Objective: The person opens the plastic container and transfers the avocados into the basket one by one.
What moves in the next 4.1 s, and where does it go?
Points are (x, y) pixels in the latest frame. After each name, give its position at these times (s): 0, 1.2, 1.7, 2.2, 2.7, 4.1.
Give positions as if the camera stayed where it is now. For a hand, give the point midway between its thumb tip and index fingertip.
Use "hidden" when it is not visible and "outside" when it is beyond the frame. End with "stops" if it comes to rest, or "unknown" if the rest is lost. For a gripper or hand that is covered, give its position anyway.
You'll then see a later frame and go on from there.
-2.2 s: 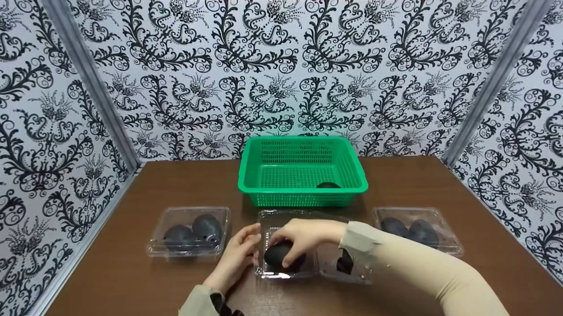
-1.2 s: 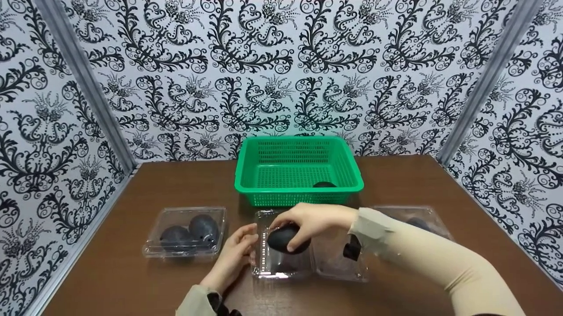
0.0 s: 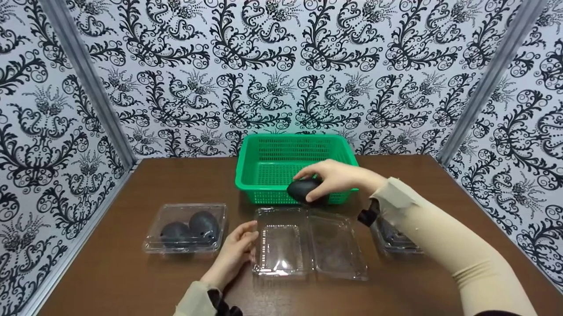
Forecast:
dark avocado: (306, 190) (317, 165) (321, 160) (322, 159) (323, 161) (326, 170)
right hand: (302, 192) (313, 163) (318, 160) (319, 159) (321, 162) (325, 170)

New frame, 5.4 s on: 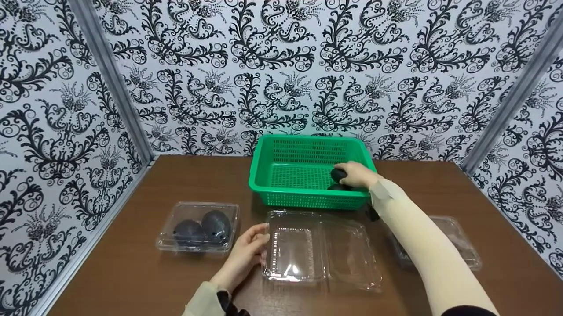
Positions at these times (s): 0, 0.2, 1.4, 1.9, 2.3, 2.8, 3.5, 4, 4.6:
clear plastic clamshell container: (320, 249) (320, 249) (320, 249) (320, 249) (320, 249) (320, 249) (321, 250) (321, 231) (286, 179)
left hand: (271, 234) (271, 234) (270, 234) (270, 233) (270, 234) (270, 235) (271, 234) (262, 217) (222, 176)
right hand: (338, 175) (339, 177) (335, 173) (358, 185) (402, 205) (448, 227) stops

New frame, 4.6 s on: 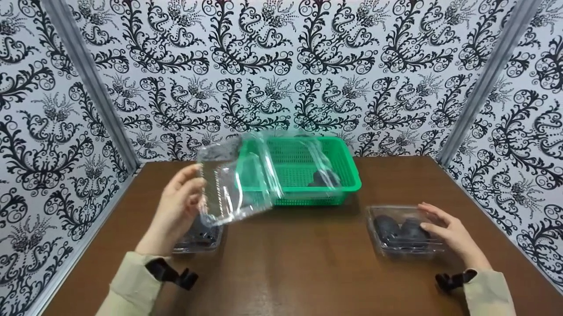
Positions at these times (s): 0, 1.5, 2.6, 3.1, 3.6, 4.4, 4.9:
clear plastic clamshell container: (267, 176) (158, 170) (159, 181) stops
left hand: (206, 176) (135, 186) (138, 199) (144, 196) (182, 150) (361, 221) (374, 230)

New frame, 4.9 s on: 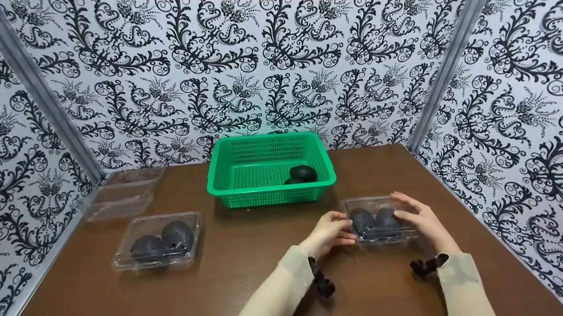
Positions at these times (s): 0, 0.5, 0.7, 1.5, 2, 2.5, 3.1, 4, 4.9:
clear plastic clamshell container: (380, 220) (373, 221) (365, 222) (328, 229) (294, 235) (279, 240) stops
dark avocado: (388, 221) (381, 223) (374, 224) (339, 231) (307, 237) (292, 243) (286, 249) stops
dark avocado: (362, 222) (356, 223) (348, 224) (312, 233) (280, 240) (264, 244) (260, 247) stops
left hand: (351, 222) (345, 225) (338, 227) (299, 234) (268, 241) (251, 246) stops
right hand: (395, 206) (388, 208) (381, 209) (344, 215) (314, 220) (299, 225) (273, 250) (265, 257) (263, 252)

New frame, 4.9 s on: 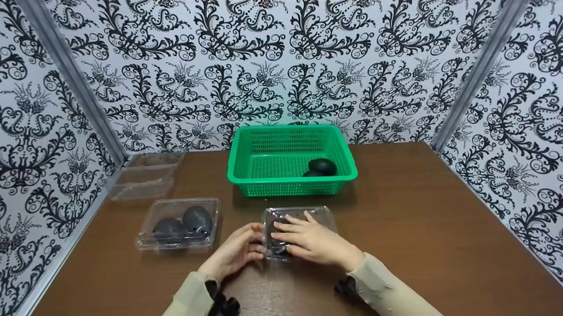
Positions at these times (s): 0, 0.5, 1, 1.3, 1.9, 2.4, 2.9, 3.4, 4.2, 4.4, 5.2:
clear plastic clamshell container: (299, 233) (298, 233) (298, 234) (298, 234) (298, 234) (298, 230) (298, 225) (297, 222) (312, 227) (315, 229) (320, 235)
dark avocado: (306, 242) (306, 242) (306, 242) (306, 242) (306, 242) (306, 242) (306, 242) (305, 243) (303, 255) (302, 258) (301, 260)
left hand: (264, 236) (264, 236) (266, 237) (266, 238) (265, 238) (265, 238) (264, 236) (265, 232) (270, 224) (270, 221) (265, 242)
right hand: (281, 243) (279, 242) (279, 242) (281, 241) (279, 227) (282, 209) (285, 192) (292, 182) (321, 182) (331, 185) (351, 202)

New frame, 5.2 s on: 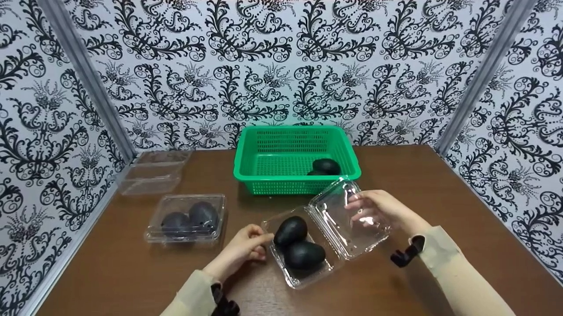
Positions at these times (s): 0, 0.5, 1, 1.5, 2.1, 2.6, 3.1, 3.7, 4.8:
clear plastic clamshell container: (324, 232) (325, 234) (320, 234) (315, 229) stops
dark avocado: (304, 255) (301, 254) (293, 248) (288, 237) stops
dark avocado: (290, 232) (291, 230) (288, 223) (286, 214) stops
left hand: (270, 238) (273, 243) (268, 230) (265, 219) (266, 216) (265, 217) (264, 224) stops
right hand: (354, 201) (359, 209) (362, 224) (360, 229) (358, 228) (359, 228) (351, 209) (304, 216) (283, 236)

